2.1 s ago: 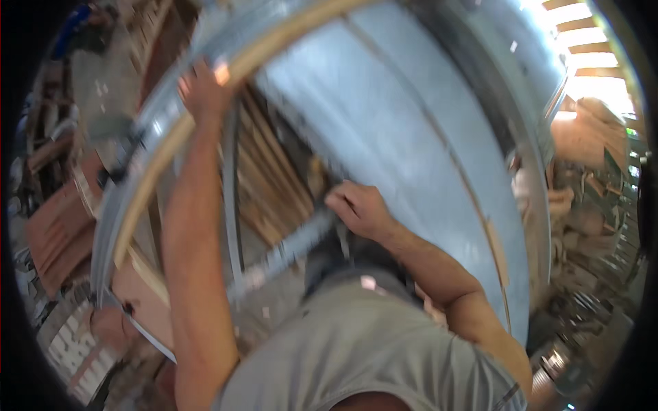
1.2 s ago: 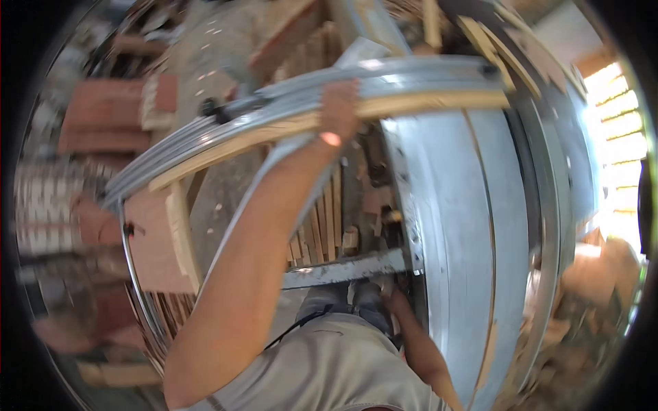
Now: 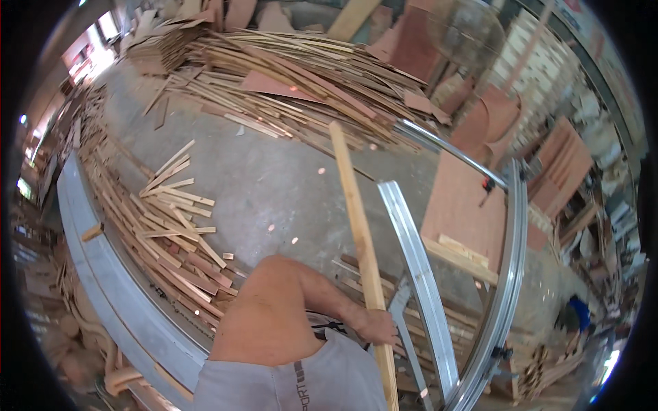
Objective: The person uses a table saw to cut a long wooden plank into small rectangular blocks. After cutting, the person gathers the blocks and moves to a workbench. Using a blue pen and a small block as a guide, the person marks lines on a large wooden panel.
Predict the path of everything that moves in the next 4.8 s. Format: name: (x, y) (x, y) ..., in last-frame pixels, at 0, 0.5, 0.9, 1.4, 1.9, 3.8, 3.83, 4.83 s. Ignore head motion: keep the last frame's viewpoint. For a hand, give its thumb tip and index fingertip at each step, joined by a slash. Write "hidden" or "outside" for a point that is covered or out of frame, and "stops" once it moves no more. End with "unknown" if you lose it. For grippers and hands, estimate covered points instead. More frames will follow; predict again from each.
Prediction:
long wooden plank: (368, 267) (291, 199) (251, 219) hidden hidden hidden hidden hidden
sliding saw table with aluminium fence: (139, 334) (139, 334) (139, 334) (139, 334) (139, 334) outside outside outside
left hand: (377, 342)/(386, 342) (319, 245)/(325, 245) (262, 230)/(265, 226) (295, 205)/(297, 198) (417, 387)/(422, 387) outside stops
right hand: (399, 361)/(424, 352) (372, 304)/(384, 289) (350, 295)/(354, 281) (368, 338)/(385, 337) outside outside outside outside

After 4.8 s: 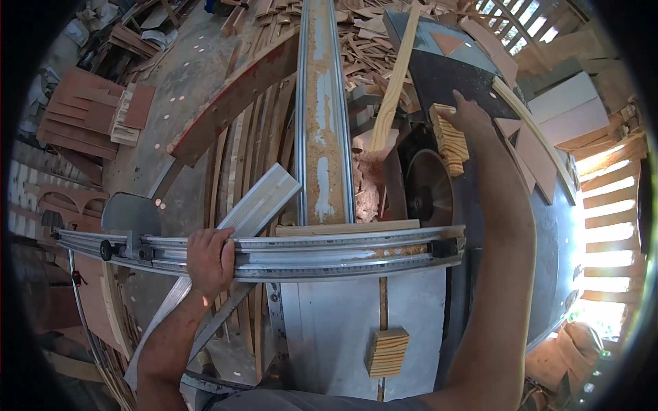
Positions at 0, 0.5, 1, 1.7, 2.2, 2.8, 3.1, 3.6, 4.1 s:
sliding saw table with aluminium fence: (360, 324) (354, 322) (355, 322) (354, 331) outside stops
short stack of wooden blocks: (388, 352) (388, 352) (388, 352) (388, 352) (388, 352) (232, 402) outside outside outside
bunch of small wooden blocks: (445, 126) (450, 126) (446, 129) (497, 241) (279, 396) (193, 389) (154, 402) outside outside
left hand: (229, 244)/(229, 232) (230, 246)/(228, 233) (232, 245)/(229, 231) (240, 257)/(232, 231) (272, 378)/(294, 380) (175, 375)/(190, 374) (145, 383)/(162, 384) (146, 410)/outside outside
right hand: (439, 113)/(458, 93) (441, 126)/(450, 101) (434, 131)/(446, 102) (482, 260)/(529, 173) (303, 380)/(337, 356) (248, 396)/(248, 386) outside outside outside

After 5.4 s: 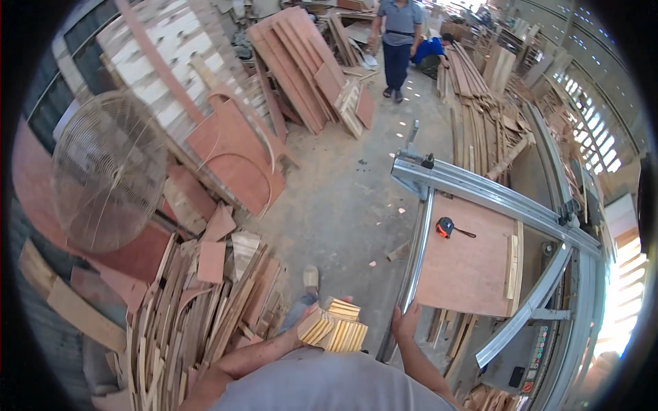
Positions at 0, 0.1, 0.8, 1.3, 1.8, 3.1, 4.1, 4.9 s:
bunch of small wooden blocks: (334, 326) (339, 300) (370, 141) (419, 121) (418, 66) (398, 17) (398, 6) (389, 3)
left hand: (315, 303)/(351, 302) (324, 272)/(358, 278) (370, 117)/(390, 137) (426, 104)/(436, 120) (416, 55)/(428, 64) (392, 16)/(399, 17) (394, 6)/(398, 6) (385, 3)/(388, 2)
right hand: (398, 310)/(417, 298) (398, 313)/(417, 302) (404, 302)/(413, 312) (421, 149)/(426, 155) (452, 135)/(452, 140) (401, 14)/(401, 11) (400, 4)/(400, 3) (392, 0)/outside

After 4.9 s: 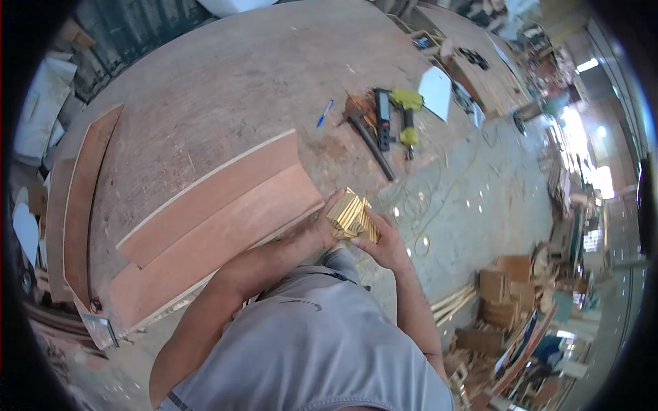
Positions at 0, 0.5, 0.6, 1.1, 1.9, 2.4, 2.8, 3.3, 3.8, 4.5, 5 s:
bunch of small wooden blocks: (353, 216) (346, 142) (347, 140) (343, 148) stops
small striped wooden block: hidden hidden hidden (347, 139) (307, 179) (294, 168) (298, 164) (319, 176) (335, 199) (339, 195) (339, 194)
blue pen: (325, 113) (325, 113) (325, 113) (325, 113) (321, 117) (363, 160) (308, 135) (315, 150) (349, 186) stops
U-shaped plywood panel assembly: (211, 226) (211, 226) (211, 226) (211, 226) (211, 226) (211, 226) (211, 226) (237, 242) (252, 254) (266, 247) (273, 243)
left hand: (339, 190)/(359, 199) (331, 147)/(316, 148) (338, 151)/(318, 146) (357, 147)/(339, 137) (323, 170)/(300, 173) (309, 167)/(293, 167) (310, 165)/(295, 166) (328, 179)/(310, 179) (343, 205)/(325, 201) (336, 214)/(324, 213) (338, 210)/(327, 208)
right hand: (353, 242)/(367, 206) (371, 152)/(360, 131) (376, 139)/(361, 123) (344, 127)/(336, 132) (322, 123)/(318, 121) (358, 166)/(356, 166) (304, 147)/(301, 144) (310, 163)/(316, 157) (347, 205)/(333, 194) (352, 195)/(343, 187) (349, 194)/(344, 188)

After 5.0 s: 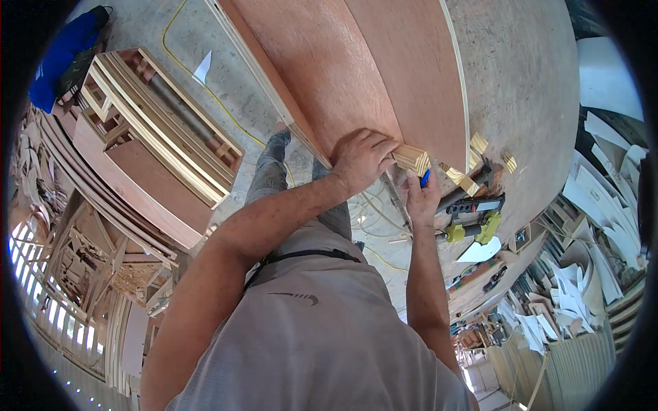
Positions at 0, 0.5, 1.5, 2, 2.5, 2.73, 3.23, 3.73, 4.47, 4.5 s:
small striped wooden block: (412, 159) (413, 159) (412, 160) (409, 158) (405, 161) (390, 166) (392, 165) (395, 167) (377, 174) (373, 177)
blue pen: (425, 179) (425, 180) (422, 182) (421, 178) (419, 179) (404, 186) (409, 184) (412, 181) (434, 180) (427, 184)
U-shaped plywood panel assembly: (344, 62) (342, 61) (337, 60) (337, 63) (335, 67) (315, 70) (320, 79) (328, 85) (312, 100) (309, 103)
left hand: (392, 160)/(395, 144) (395, 159)/(396, 145) (393, 158)/(395, 144) (355, 198)/(344, 196) (339, 175)/(336, 175) (335, 184)/(331, 190) (379, 164)/(389, 177) (384, 167)/(395, 174) (367, 174)/(380, 170) (363, 176)/(376, 172)
right hand: (409, 172)/(415, 163) (410, 171)/(414, 162) (409, 171)/(411, 165) (406, 171)/(410, 162) (403, 171)/(406, 162) (388, 178)/(393, 167) (387, 180)/(394, 164) (391, 182)/(398, 166) (412, 176)/(411, 168) (406, 181)/(406, 172)

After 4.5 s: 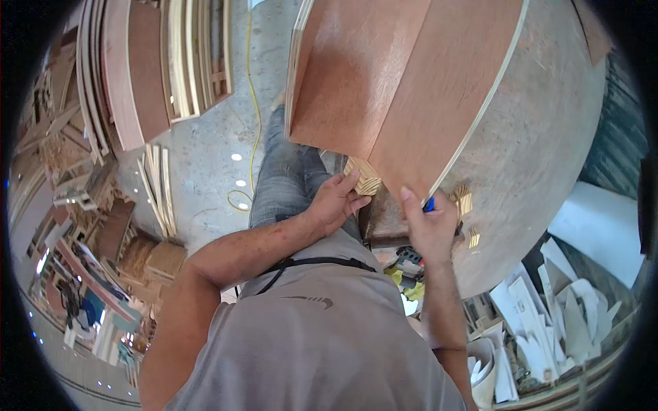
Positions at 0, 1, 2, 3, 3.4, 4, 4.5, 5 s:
small striped wooden block: (363, 177) (272, 142) outside (357, 85) (357, 82) (347, 84) stops
blue pen: (429, 206) (441, 155) (488, 173) (483, 180) stops
U-shaped plywood panel assembly: (382, 62) outside (501, 96) (500, 108) (494, 109) (489, 110) stops
left hand: (356, 170)/(367, 175) (260, 140)/(283, 129) outside (352, 68)/(362, 77) (357, 61)/(366, 74) (349, 64)/(357, 77) stops
right hand: (408, 192)/(410, 186) (427, 144)/(432, 144) (497, 152)/(489, 156) (480, 149)/(480, 147) (471, 154)/(474, 150) (478, 156)/(478, 152) (483, 158)/(476, 154) (477, 162)/(473, 156)

